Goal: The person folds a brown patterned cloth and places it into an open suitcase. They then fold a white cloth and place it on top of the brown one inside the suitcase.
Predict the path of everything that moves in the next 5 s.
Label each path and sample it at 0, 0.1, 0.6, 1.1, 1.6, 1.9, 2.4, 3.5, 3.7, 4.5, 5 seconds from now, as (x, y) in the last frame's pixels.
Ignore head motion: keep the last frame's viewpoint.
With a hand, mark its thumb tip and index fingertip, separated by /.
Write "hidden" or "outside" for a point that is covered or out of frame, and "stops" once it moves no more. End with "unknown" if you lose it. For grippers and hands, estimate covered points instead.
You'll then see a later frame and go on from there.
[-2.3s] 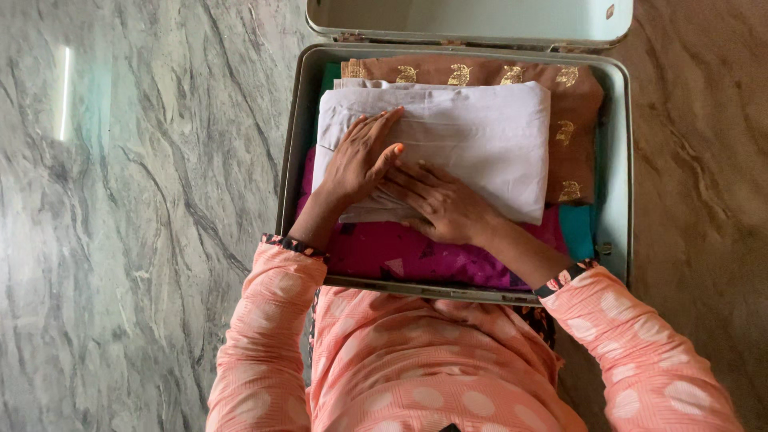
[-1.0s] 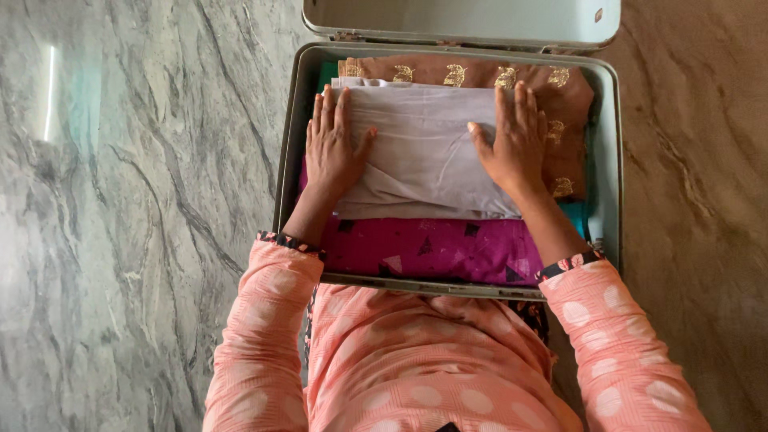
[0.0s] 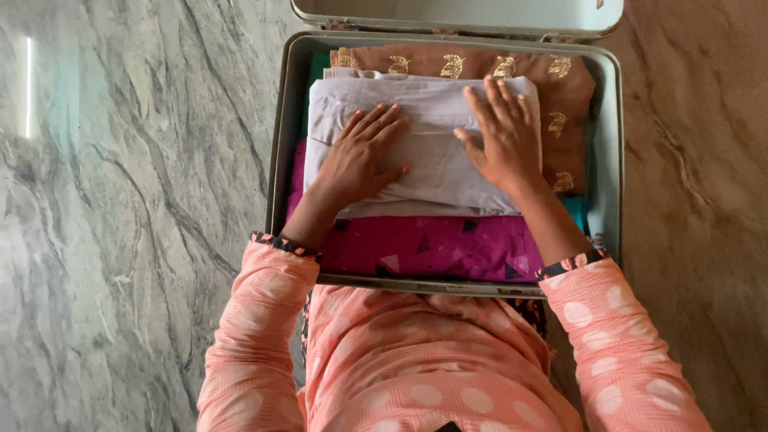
left hand: (404, 165)/(405, 119) (393, 161)/(391, 137) (370, 152)/(364, 160) (312, 190)/(308, 186) (315, 190)/(312, 184) (312, 206)/(310, 201) (301, 165)/(300, 153) (318, 191)/(309, 187) (314, 191)/(305, 192) (317, 190)/(309, 191) (311, 200)/(304, 195)
right hand: (457, 131)/(472, 87) (476, 118)/(496, 76) (467, 131)/(479, 90) (469, 130)/(479, 91) (469, 132)/(478, 94) (468, 132)/(476, 95) (470, 132)/(478, 96) (465, 130)/(472, 96) (426, 118)/(424, 88) (329, 80)/(337, 80) (331, 62)/(338, 65)

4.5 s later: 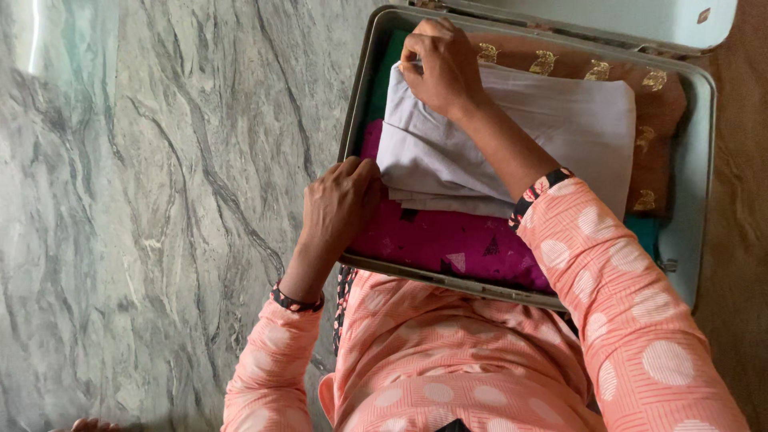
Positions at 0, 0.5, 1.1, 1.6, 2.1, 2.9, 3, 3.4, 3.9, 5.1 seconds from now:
folded white cloth: (504, 139) (507, 141) (526, 142) (524, 149) (520, 147) (514, 144) (517, 142) (519, 142) (503, 143) (519, 141)
left hand: (378, 179)/(369, 178) (372, 189)/(366, 183) (429, 206)/(437, 196) (447, 214)/(451, 205) (442, 217)/(438, 208) (465, 211)/(474, 203) (463, 216)/(473, 207) (480, 224)/(490, 215) (478, 205)/(486, 177) (510, 128)/(520, 83)
right hand: (404, 63)/(413, 65) (411, 45)/(418, 49) (545, 89)/(552, 78) (551, 105)/(560, 100) (558, 91)/(564, 89) (625, 97)/(634, 95) (638, 92)/(643, 90) (627, 98)/(628, 96) (614, 100)/(625, 98) (534, 120)/(564, 70)

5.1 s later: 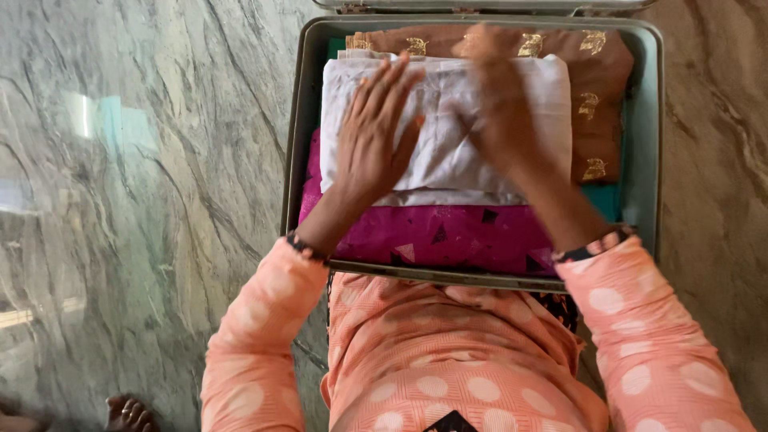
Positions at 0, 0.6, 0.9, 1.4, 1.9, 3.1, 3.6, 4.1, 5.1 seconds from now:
folded white cloth: (445, 130) (445, 130) (445, 130) (445, 130) (445, 130) (445, 130) (445, 130) (437, 132) (424, 126)
left hand: (418, 121)/(414, 79) (365, 90)/(341, 50) (366, 92)/(348, 46) (366, 95)/(357, 58) (411, 125)/(404, 79) (348, 92)/(314, 53) (406, 124)/(381, 76) (365, 112)/(303, 75) (334, 101)/(310, 83)
right hand: (452, 108)/(466, 57) (377, 252)/(350, 204) (384, 208)/(367, 191) (375, 232)/(354, 169) (385, 184)/(383, 174) (511, 65)/(557, 14) (419, 136)/(432, 77) (516, 88)/(550, 47) (511, 84)/(539, 43)

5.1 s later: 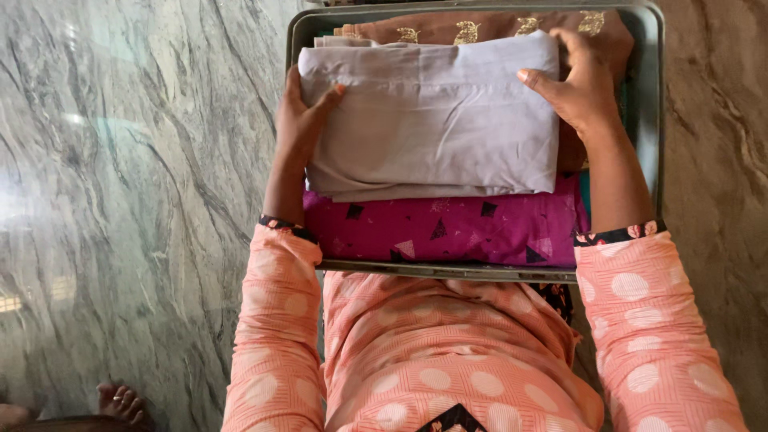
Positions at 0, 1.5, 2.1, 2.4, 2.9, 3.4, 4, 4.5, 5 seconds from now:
folded white cloth: (431, 118) (436, 108) (442, 104) (448, 105) (435, 111) (445, 113) (445, 117) (447, 119) (450, 111)
left hand: (337, 89)/(312, 68) (344, 183)/(365, 166) (381, 17)/outside (477, 43)/outside (492, 142)/(499, 99) (339, 72)/(338, 54) (369, 166)/(291, 72) (366, 172)/(293, 88) (390, 224)/(392, 174)
right hand: (522, 77)/(552, 33) (578, 81)/(556, 76) (561, 74)/(559, 62) (574, 60)/(570, 52) (543, 73)/(551, 40) (562, 29)/(553, 26) (538, 27)/(545, 25) (546, 18)/(557, 30) (546, 1)/(561, 14)

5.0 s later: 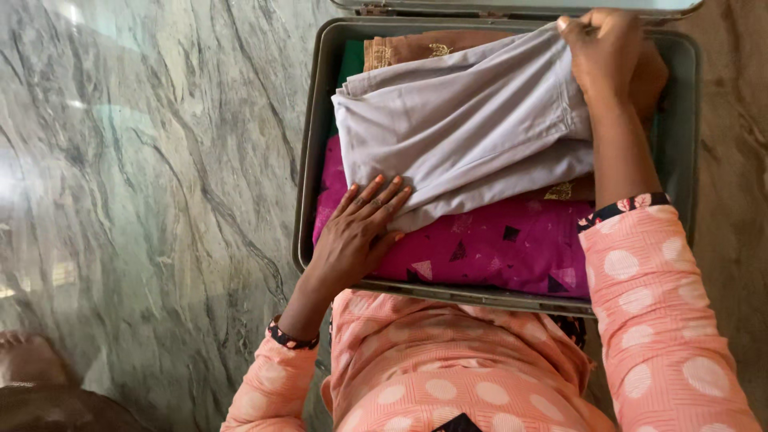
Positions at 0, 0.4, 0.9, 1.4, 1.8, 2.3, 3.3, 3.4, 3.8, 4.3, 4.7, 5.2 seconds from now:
left hand: (403, 233)/(408, 185) (402, 243)/(402, 219) (404, 235)/(413, 187) (414, 118)/(391, 71) (375, 105)/(346, 71) (431, 139)/(431, 91) (353, 97)/(350, 92) (350, 95)/(348, 90) (345, 89)/(343, 87) (346, 91)/(343, 90) (346, 91)/(344, 90) (346, 95)/(340, 77)
right hand: (561, 20)/(576, 33) (379, 195)/(351, 172) (448, 80)/(466, 23) (452, 127)/(473, 71) (492, 97)/(529, 49) (418, 153)/(419, 107) (526, 31)/(529, 14) (519, 42)/(519, 31) (538, 30)/(538, 25) (545, 33)/(546, 10) (375, 183)/(360, 129) (450, 96)/(478, 41)

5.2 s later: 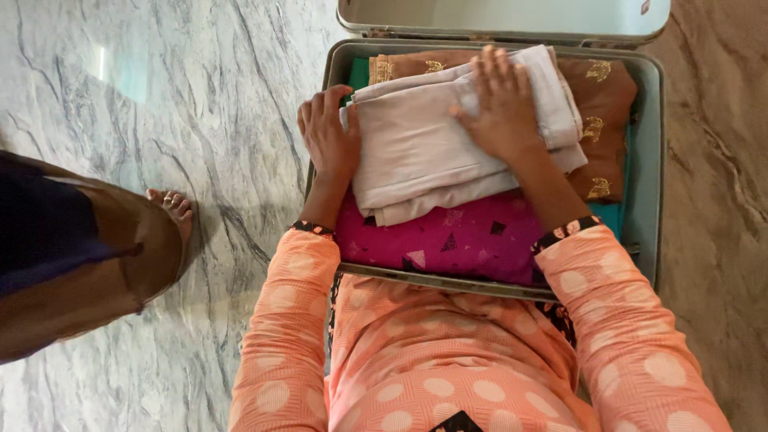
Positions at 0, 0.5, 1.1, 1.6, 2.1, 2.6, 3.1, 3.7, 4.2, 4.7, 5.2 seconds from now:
left hand: (352, 107)/(346, 90) (464, 210)/(483, 158) (469, 212)/(483, 163) (389, 113)/(357, 77) (365, 99)/(362, 97) (358, 100)/(355, 96) (399, 123)/(398, 85) (379, 106)/(346, 71) (436, 142)/(416, 86) (412, 122)/(373, 83) (442, 104)/(407, 54)
right hand: (452, 109)/(479, 57) (513, 76)/(542, 25) (443, 116)/(451, 68) (516, 71)/(559, 28) (530, 59)/(528, 43) (543, 49)/(535, 46) (400, 143)/(398, 99) (515, 71)/(563, 22) (442, 151)/(417, 94) (474, 97)/(518, 47) (503, 88)/(558, 43)

